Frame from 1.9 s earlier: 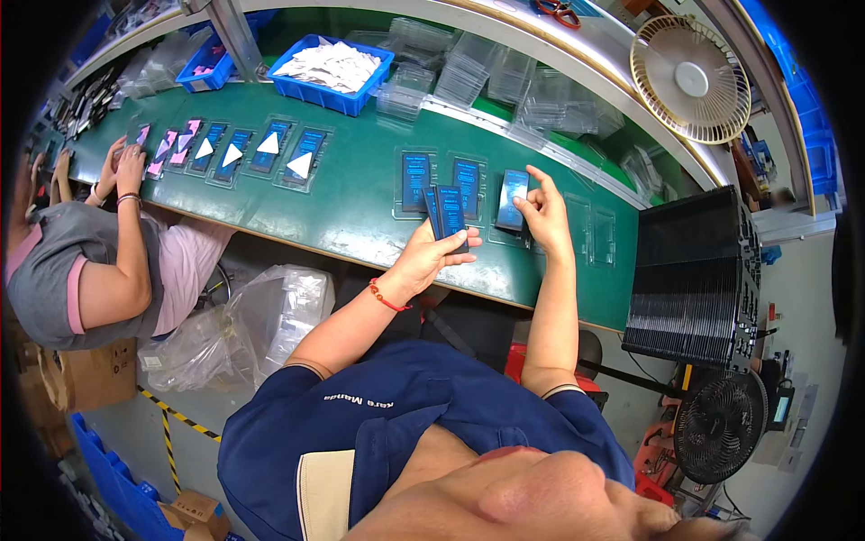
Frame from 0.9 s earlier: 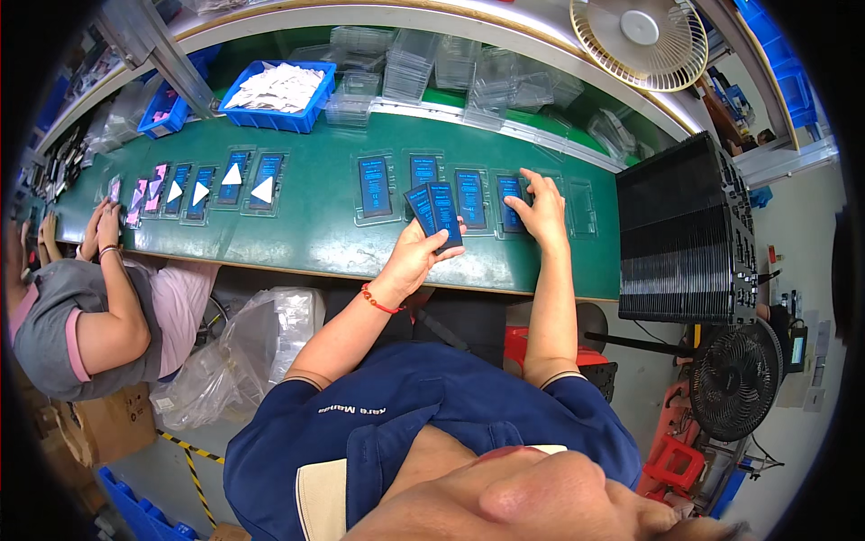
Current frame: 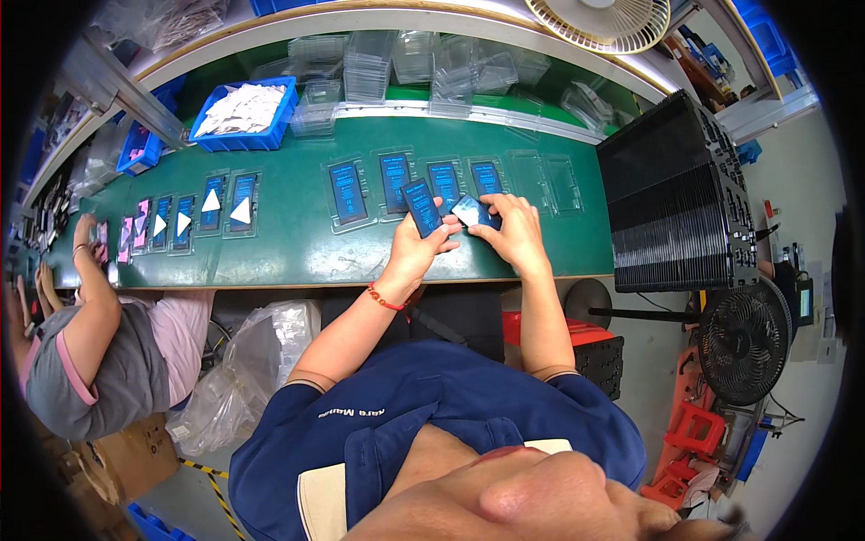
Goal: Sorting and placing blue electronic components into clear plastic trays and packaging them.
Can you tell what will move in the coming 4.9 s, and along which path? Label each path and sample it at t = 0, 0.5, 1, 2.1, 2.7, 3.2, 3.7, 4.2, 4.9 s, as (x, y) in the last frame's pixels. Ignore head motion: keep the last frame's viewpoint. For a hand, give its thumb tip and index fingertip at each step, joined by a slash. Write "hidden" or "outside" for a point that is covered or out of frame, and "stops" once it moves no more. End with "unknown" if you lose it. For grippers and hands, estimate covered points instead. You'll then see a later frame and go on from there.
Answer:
blue phone battery: (347, 192) (347, 192) (347, 192) (316, 193) stops
blue phone battery: (395, 181) (395, 181) (395, 181) (363, 189) (357, 193) stops
blue phone battery: (476, 215) (541, 178) (493, 193) stops
blue phone battery: (422, 210) (420, 209) (444, 211) (535, 194) stops
clear plastic tray: (347, 195) (347, 195) (347, 195) (316, 196) stops
clear plastic tray: (395, 184) (395, 184) (395, 184) (363, 191) (357, 196) stops
clear plastic tray: (564, 185) (564, 185) (564, 185) (536, 196) (534, 195) (532, 193) (533, 201) stops
bunch of white triangular picks: hidden hidden hidden hidden hidden (242, 105) (322, 151) (278, 197) (315, 194)
left hand: (446, 225)/(438, 201) (444, 226)/(437, 202) (459, 229)/(441, 188) (390, 217)/(371, 176) (266, 106)/(282, 88) (242, 104)/(247, 91) (314, 160)/(310, 147) (276, 195)/(280, 188) (317, 194)/(312, 188)
right hand: (475, 230)/(487, 202) (533, 177)/(548, 151) (463, 210)/(465, 193) (541, 199)/(546, 187) (538, 195)/(544, 184) (538, 196)/(544, 184) (369, 161)/(376, 146) (322, 189)/(320, 183) (369, 184)/(374, 180)

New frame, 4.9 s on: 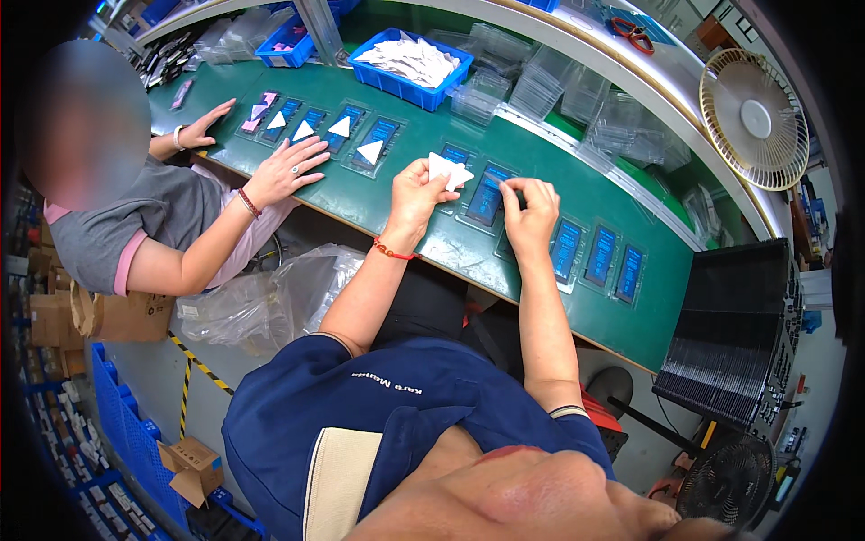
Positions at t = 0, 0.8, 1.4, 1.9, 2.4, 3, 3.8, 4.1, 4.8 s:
blue phone battery: (451, 162) (451, 162) (451, 162) (451, 162) (451, 162) (451, 162) (364, 130) (334, 114) (322, 119)
blue phone battery: (488, 195) (488, 195) (488, 195) (488, 195) (488, 195) (488, 195) (398, 143) (367, 122) (358, 121)
blue phone battery: (600, 256) (600, 256) (600, 256) (600, 256) (600, 256) (600, 256) (517, 203) (485, 170) (475, 171)
blue phone battery: (629, 273) (629, 273) (629, 273) (629, 273) (629, 273) (630, 268) (557, 220) (516, 189) (514, 194)
clear plastic tray: (451, 165) (451, 165) (451, 165) (451, 165) (451, 165) (451, 165) (364, 133) (333, 117) (321, 121)
clear plastic tray: (488, 197) (488, 197) (488, 197) (488, 197) (488, 197) (488, 197) (398, 146) (366, 125) (356, 123)
clear plastic tray: (600, 258) (600, 258) (600, 258) (600, 258) (600, 258) (600, 258) (517, 206) (484, 172) (474, 172)
clear plastic tray: (629, 276) (629, 276) (629, 276) (629, 276) (629, 276) (630, 270) (557, 223) (515, 191) (513, 195)
clear tray with battery and white triangle: (374, 145) (374, 145) (374, 145) (374, 145) (374, 145) (374, 145) (329, 124) (301, 113) (292, 113)
bunch of white triangular picks: (449, 172) (497, 200) (533, 228) (537, 235) (540, 241) hidden hidden hidden hidden
white triangular pick: hidden (449, 177) (449, 177) (449, 177) (449, 177) (449, 177) (362, 136) (333, 119) (322, 121)
white triangular pick: hidden hidden (491, 195) (491, 195) (491, 195) (491, 195) (398, 146) (366, 124) (358, 123)
white triangular pick: hidden (535, 223) hidden hidden hidden (404, 171) stops
white triangular pick: hidden hidden (555, 247) (448, 176) stops
white triangular pick: hidden hidden hidden (565, 259) (581, 258) (599, 258) (513, 202) (472, 171) (474, 172)
white triangular pick: hidden hidden hidden hidden hidden (628, 271) (548, 223) (508, 191) (516, 196)
left hand: (451, 172)/(448, 165) (499, 204)/(500, 193) (538, 236)/(542, 225) unknown
right hand: (502, 188)/(509, 187) (538, 235)/(539, 229) (557, 244)/(562, 239) (572, 251)/(580, 232) (568, 249)/(575, 240) (626, 276)/(633, 274) (496, 244)/(530, 207) (461, 215)/(492, 177) (760, 348)/(774, 344)

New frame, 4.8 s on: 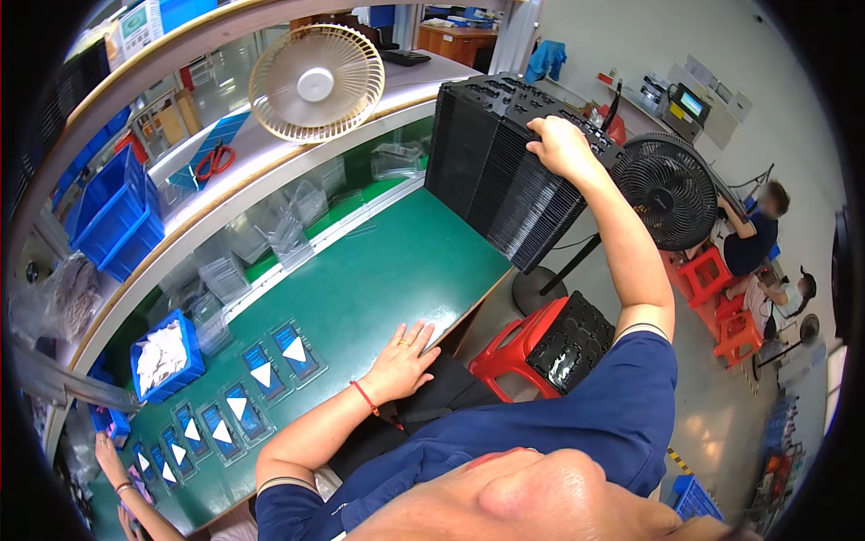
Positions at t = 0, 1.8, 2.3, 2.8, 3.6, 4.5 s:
black plastic tray: (534, 111) (587, 343) (594, 351) (594, 351) (594, 351) hidden
left hand: (430, 378)/(438, 352) (413, 367)/(424, 334) (405, 357)/(406, 319) (412, 358)/(408, 316) (425, 354)/(413, 317) (429, 351)/(422, 326)
right hand: (530, 147)/(534, 127) (541, 332)/(562, 331) (461, 358)/(472, 338) (431, 365)/(429, 354) (388, 253)/(394, 251) (403, 206)/(413, 206)

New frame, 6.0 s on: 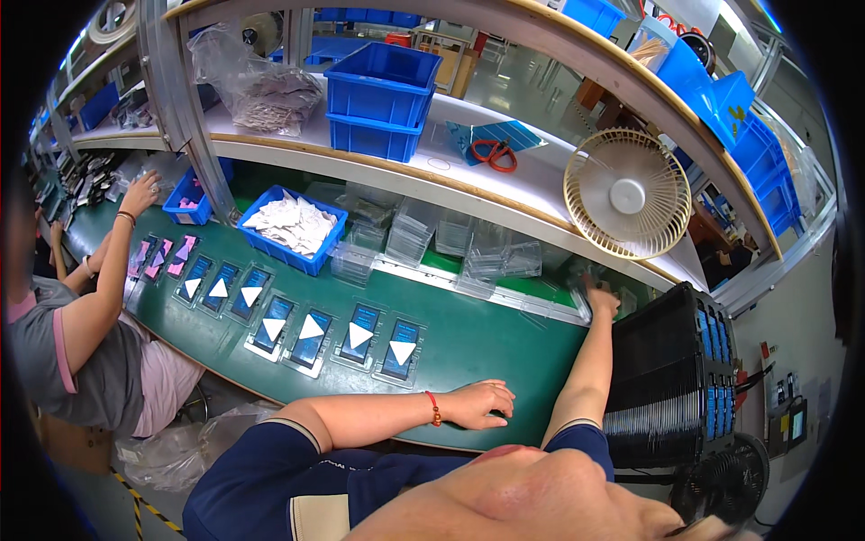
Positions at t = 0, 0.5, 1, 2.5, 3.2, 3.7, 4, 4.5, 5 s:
stack of clear plastic trays: (589, 284) (547, 306) stops
left hand: (502, 426)/(506, 418) (500, 426)/(504, 420) (499, 424)/(504, 418) (497, 414)/(499, 410) (498, 405)/(498, 402) stops
right hand: (584, 276)/(603, 282) (549, 285)/(572, 293) (608, 285)/(629, 288) (576, 319)/(587, 318) (573, 322)/(592, 325) (576, 321)/(601, 318) (577, 321)/(602, 318) (573, 320)/(595, 320) (573, 320)/(595, 320)

